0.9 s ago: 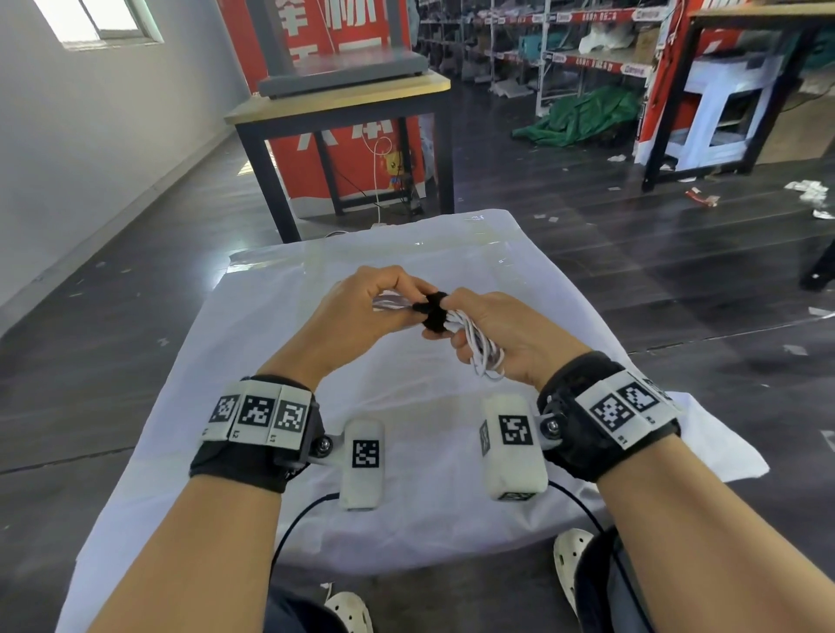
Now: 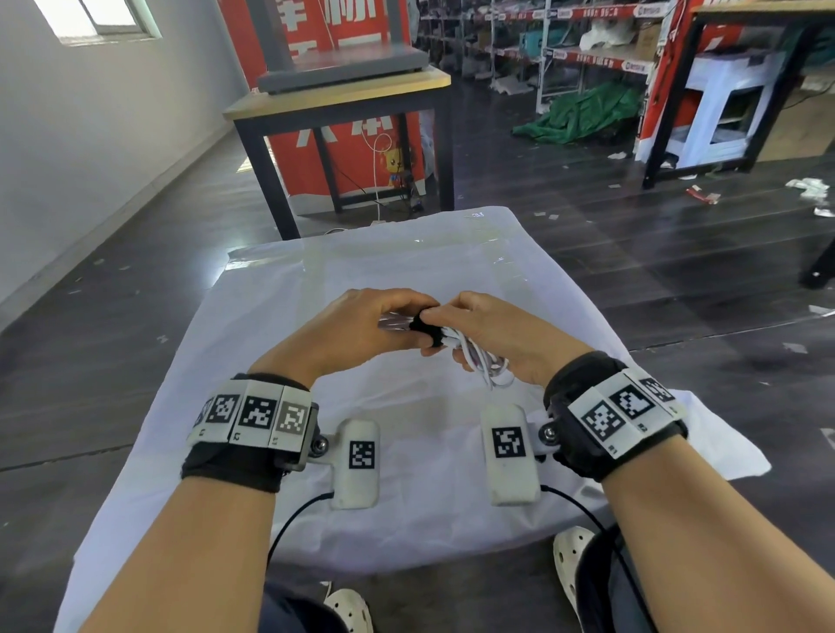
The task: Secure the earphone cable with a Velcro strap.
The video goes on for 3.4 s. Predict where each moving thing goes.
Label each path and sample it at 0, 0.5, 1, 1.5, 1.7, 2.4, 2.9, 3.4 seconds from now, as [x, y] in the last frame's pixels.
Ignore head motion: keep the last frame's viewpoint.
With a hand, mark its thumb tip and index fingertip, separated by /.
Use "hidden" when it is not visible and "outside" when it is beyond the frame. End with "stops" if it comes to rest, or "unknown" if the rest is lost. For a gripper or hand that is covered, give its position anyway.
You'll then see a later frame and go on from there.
white earphone cable bundle with black Velcro strap: [429, 329] [417, 328] [412, 336] [427, 322] [448, 319] [403, 281] [368, 268] [335, 261]
left hand: [432, 336]/[444, 310] [426, 344]/[427, 321] [420, 365]/[423, 333] [447, 365]/[437, 332] [431, 368]/[420, 338] [400, 302]/[398, 291] [280, 290]/[296, 280] [266, 304]/[281, 291]
right hand: [420, 309]/[434, 322] [418, 310]/[425, 330] [469, 285]/[464, 311] [448, 276]/[436, 283] [474, 280]/[459, 286] [400, 284]/[393, 290] [371, 265]/[365, 259] [339, 271]/[328, 249]

